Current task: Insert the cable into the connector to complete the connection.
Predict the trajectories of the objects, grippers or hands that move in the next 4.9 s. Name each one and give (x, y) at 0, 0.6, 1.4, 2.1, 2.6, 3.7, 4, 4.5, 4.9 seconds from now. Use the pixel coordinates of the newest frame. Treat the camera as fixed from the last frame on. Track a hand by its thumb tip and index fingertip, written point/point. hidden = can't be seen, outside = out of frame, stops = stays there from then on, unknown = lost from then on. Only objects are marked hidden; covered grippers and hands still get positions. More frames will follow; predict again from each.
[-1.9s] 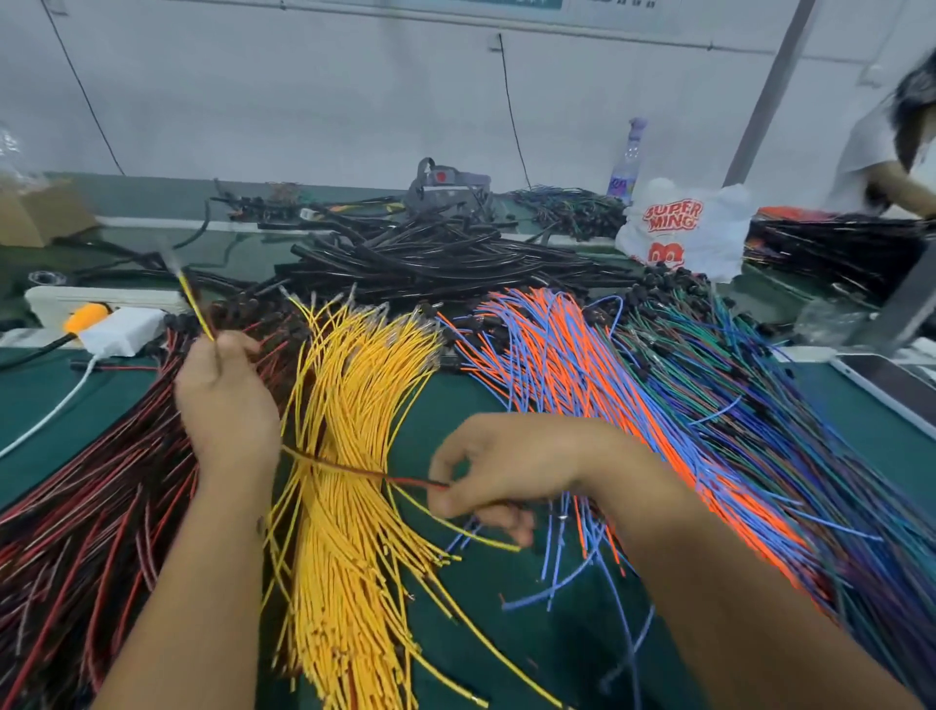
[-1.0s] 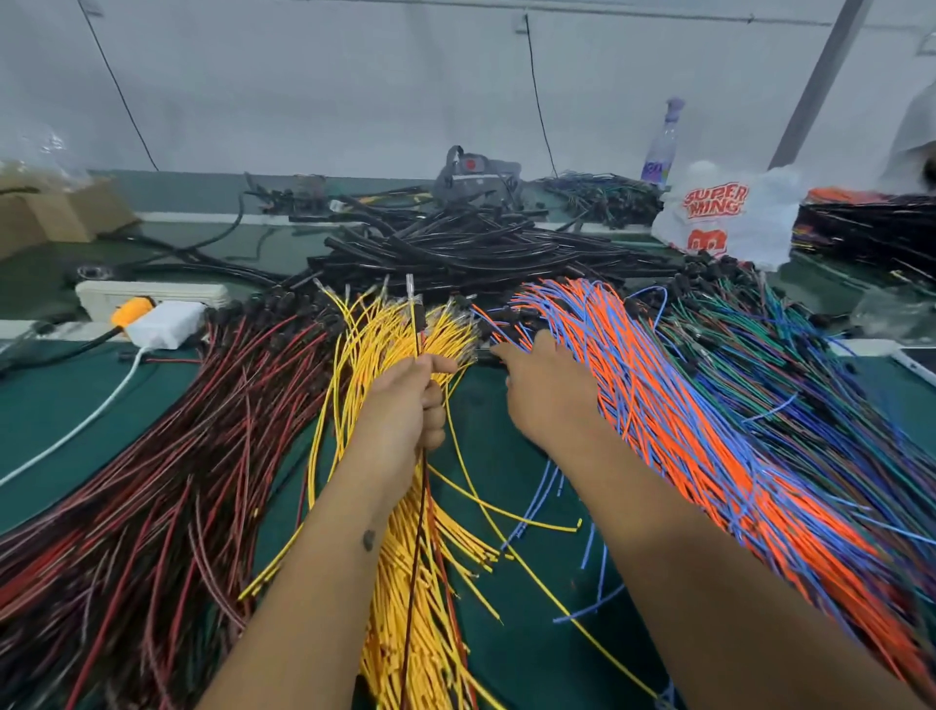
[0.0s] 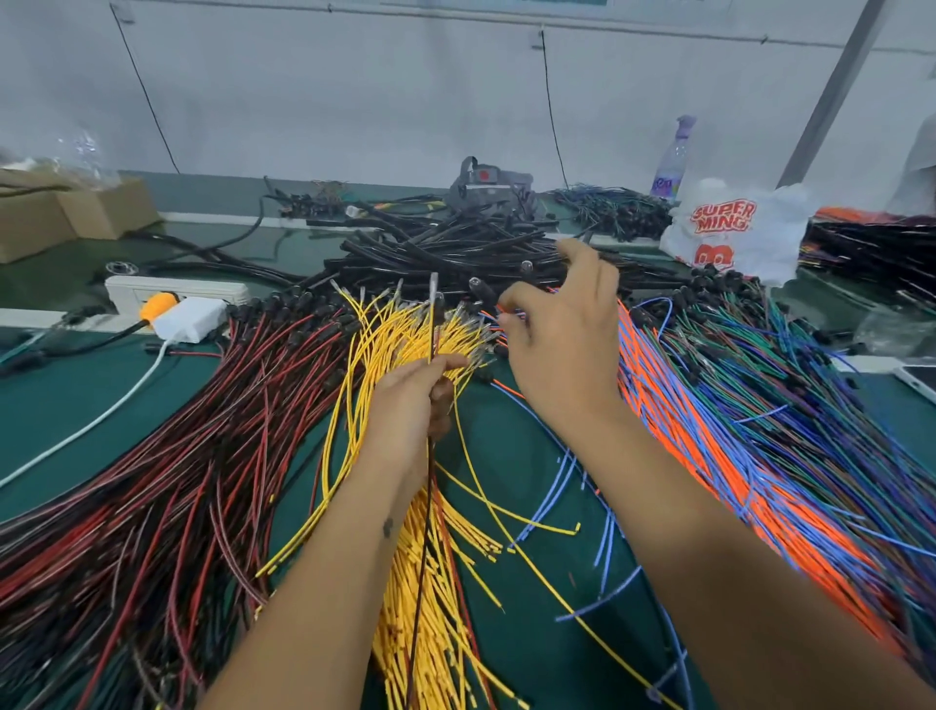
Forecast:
bundle of multicolored wires with connectors: (431, 447) (439, 424) (398, 411) (418, 411) (465, 437) (454, 347) (610, 462) (617, 458) (616, 455)
orange and blue wire pair with connector: (512, 315) (470, 370) (450, 414) hidden hidden hidden hidden hidden hidden
green and purple wires with connector: hidden hidden hidden hidden hidden hidden hidden (807, 414) (862, 372)
left hand: (437, 357)/(464, 361) (437, 338)/(469, 343) (402, 321)/(412, 323) (452, 332)/(472, 350) (497, 389)/(532, 409) (483, 314)/(498, 325) (601, 375)/(623, 397) (611, 380)/(631, 411) (606, 379)/(628, 412)
right hand: (508, 316)/(507, 309) (440, 301)/(440, 309) (487, 447)/(480, 444) (473, 292)/(467, 321) (497, 322)/(508, 334) (515, 391)/(529, 428) (752, 356)/(735, 362) (762, 385)/(782, 399) (856, 328)/(837, 334)

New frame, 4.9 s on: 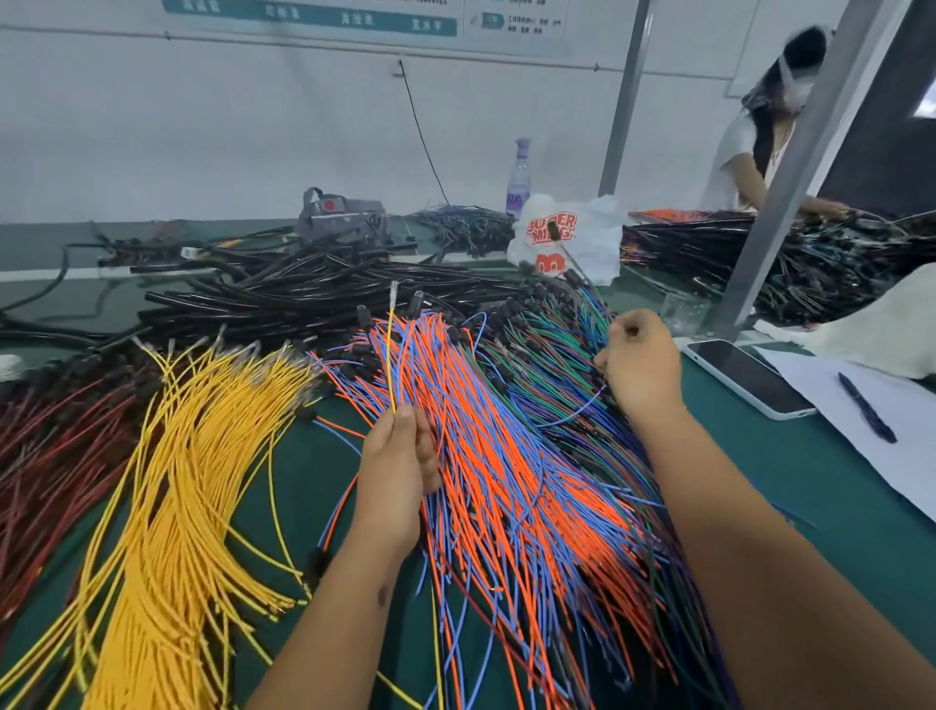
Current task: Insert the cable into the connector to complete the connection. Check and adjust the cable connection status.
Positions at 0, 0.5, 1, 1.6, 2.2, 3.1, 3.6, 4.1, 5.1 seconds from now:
bundle of multicolored wires with connectors: (417, 476) (416, 481) (205, 455) (336, 483) (313, 486) (191, 458) (284, 496) (284, 502) (278, 501)
green and purple wires with connector: (629, 359) (627, 424) (458, 399) hidden hidden hidden hidden hidden hidden
left hand: (404, 403)/(421, 432) (406, 404)/(423, 428) (238, 314)/(240, 326) (347, 426)/(352, 442) (307, 394)/(327, 400) (252, 350)/(246, 349) (292, 441)/(322, 467) (286, 444)/(320, 441) (316, 483)/(330, 473)
right hand: (617, 322)/(608, 328) (570, 363)/(555, 368) (371, 255)/(337, 251) (345, 389)/(333, 416) (571, 428)/(575, 490) (406, 366)/(384, 406) (314, 415)/(321, 445) (307, 417)/(320, 454) (295, 407)/(284, 415)

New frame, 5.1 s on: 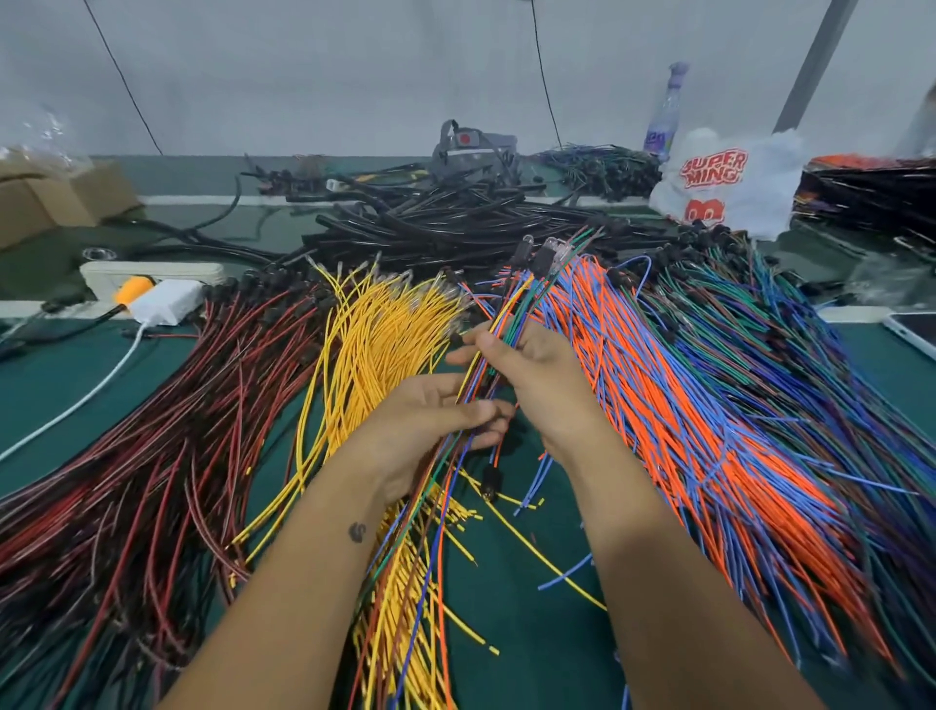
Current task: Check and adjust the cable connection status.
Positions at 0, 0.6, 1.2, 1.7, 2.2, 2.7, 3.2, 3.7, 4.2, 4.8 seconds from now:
bundle of multicolored wires with connectors: (458, 417) (462, 394) (497, 346) (566, 322) (584, 323) (597, 313) (589, 315) (589, 317) (590, 320) (565, 331)
left hand: (493, 406)/(505, 398) (470, 375)/(490, 378) (434, 375)/(432, 409) (452, 363)/(444, 388) (426, 372)/(431, 398) (430, 354)/(454, 363) (429, 364)/(449, 359) (432, 374)/(441, 372) (426, 370)/(428, 360) (325, 299)/(386, 276)
right hand: (476, 330)/(468, 337) (494, 324)/(501, 345) (609, 285)/(613, 299) (491, 329)/(487, 341) (491, 333)/(486, 341) (498, 339)/(488, 346) (456, 358)/(453, 362) (449, 365)/(445, 371) (452, 365)/(448, 366) (434, 364)/(429, 363)

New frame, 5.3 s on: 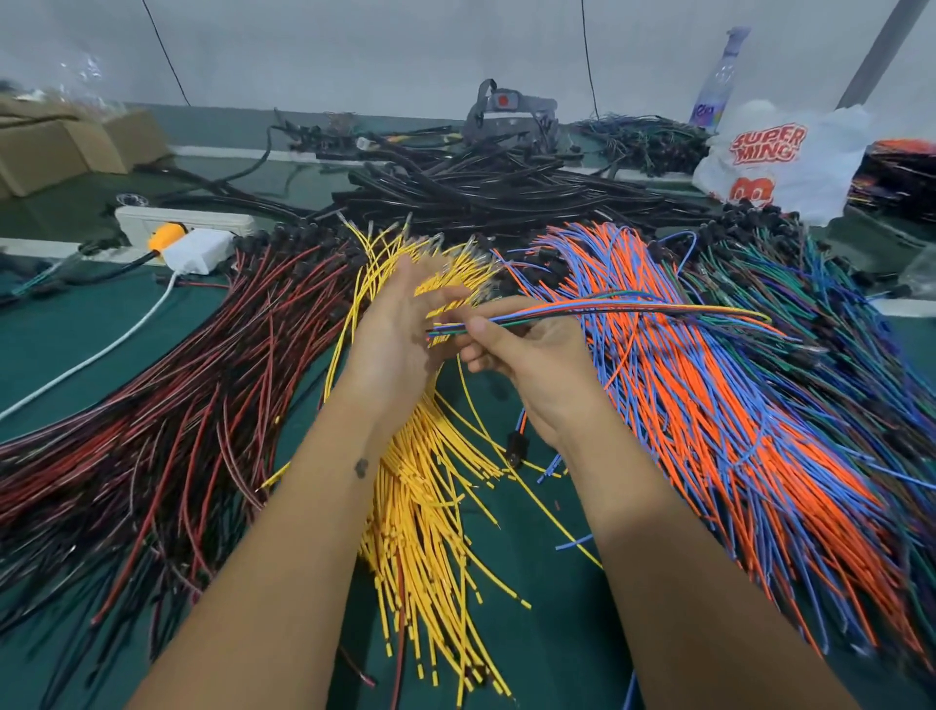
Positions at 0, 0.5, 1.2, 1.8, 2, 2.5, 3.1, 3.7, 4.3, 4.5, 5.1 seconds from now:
bundle of multicolored wires with connectors: (600, 307) (621, 312) (624, 313) (648, 333) (645, 338) (643, 348) (643, 331) (651, 333) (630, 321) (629, 326) (640, 325)
black tubing sleeve: hidden hidden hidden hidden hidden hidden (414, 126) (311, 362) (332, 350) (329, 349) (316, 360)
left hand: (408, 258)/(454, 260) (455, 326)/(458, 315) (452, 326)/(459, 314) (465, 237)/(474, 222) (482, 229)/(492, 218) (485, 215)/(467, 199) (401, 69)/(390, 73) (465, 309)/(455, 321) (479, 335)/(483, 319) (477, 333)/(484, 319) (478, 314)/(476, 315)
right hand: (467, 326)/(463, 320) (487, 326)/(484, 321) (497, 319)/(492, 314) (512, 322)/(510, 322) (507, 327)/(508, 324) (500, 331)/(506, 326) (507, 327)/(508, 324) (519, 317)/(517, 316) (497, 323)/(493, 324) (483, 330)/(483, 325) (514, 308)/(514, 307)

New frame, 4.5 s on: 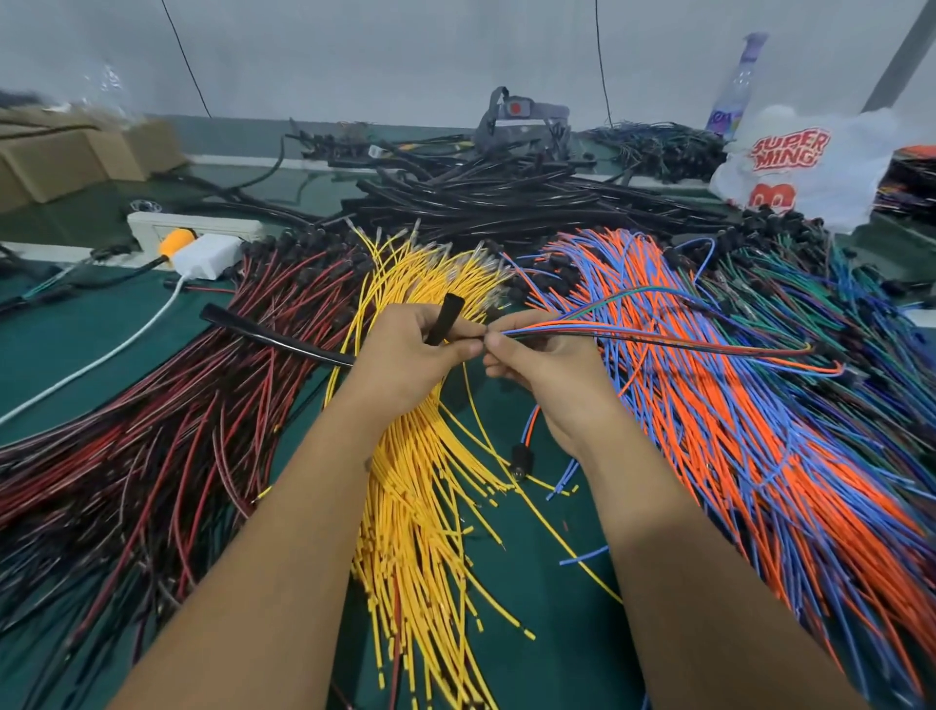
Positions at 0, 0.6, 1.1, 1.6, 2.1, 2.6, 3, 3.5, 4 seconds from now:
bundle of multicolored wires with connectors: (643, 335) (655, 334) (654, 336) (650, 331) (648, 329) (648, 289) (657, 274) (665, 268) (668, 293)
black tubing sleeve: (329, 356) (316, 367) (316, 370) (312, 349) (311, 342) (315, 352) (321, 346) (328, 367) (313, 393)
left hand: (483, 341)/(490, 327) (484, 322)/(483, 322) (485, 330)/(479, 340) (486, 350)/(481, 331) (493, 347)/(486, 348) (496, 345)/(472, 370) (502, 340)/(473, 371) (502, 350)/(495, 353) (499, 343)/(496, 350)
right hand: (489, 338)/(489, 332) (522, 316)/(522, 314) (515, 320)/(517, 318) (504, 337)/(506, 335) (507, 333)/(507, 331) (505, 322)/(506, 331) (508, 310)/(513, 327) (513, 305)/(520, 321) (496, 321)/(500, 326)

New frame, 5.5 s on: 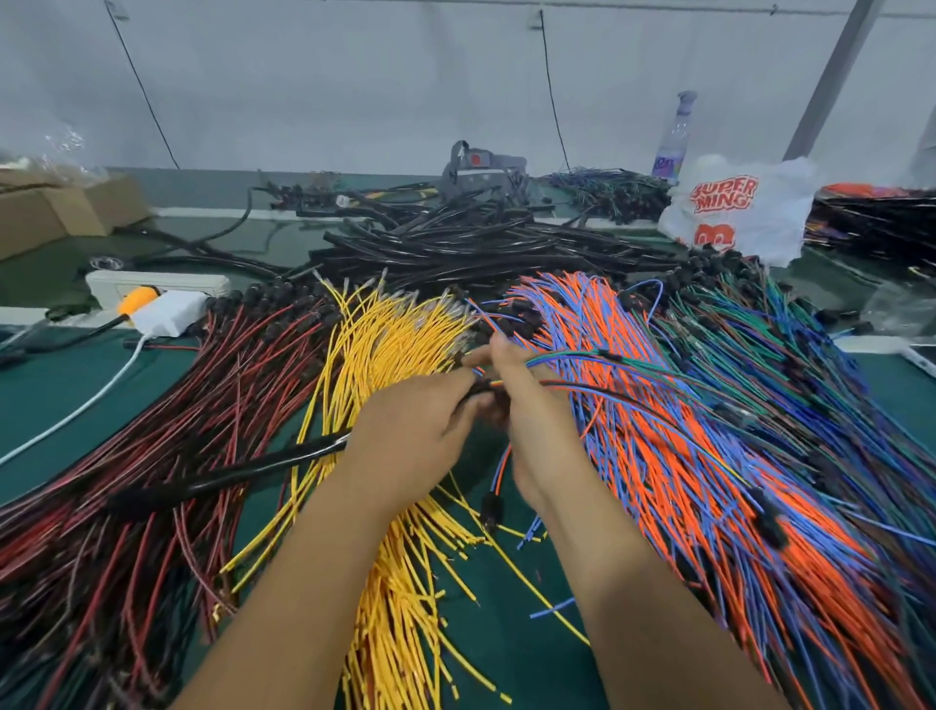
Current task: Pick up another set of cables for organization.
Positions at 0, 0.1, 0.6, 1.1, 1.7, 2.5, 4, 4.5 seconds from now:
bundle of multicolored wires with connectors: (622, 389) (617, 387) (621, 383) (586, 392) (584, 375) (573, 382) (557, 373) (545, 372)
black tubing sleeve: (292, 455) (288, 456) (261, 454) (273, 458) (265, 460) (269, 423) (266, 443) (280, 440)
left hand: (490, 395)/(474, 398) (476, 382)/(460, 397) (459, 393)/(435, 407) (467, 380)/(442, 402) (460, 388)/(443, 378) (425, 370)/(428, 371) (444, 370)/(448, 370) (469, 379)/(467, 382)
right hand: (487, 341)/(467, 363) (500, 334)/(479, 341) (548, 323)/(523, 354) (472, 341)/(470, 351) (523, 326)/(511, 361) (477, 374)/(492, 366) (497, 340)/(491, 350) (470, 350)/(472, 361)

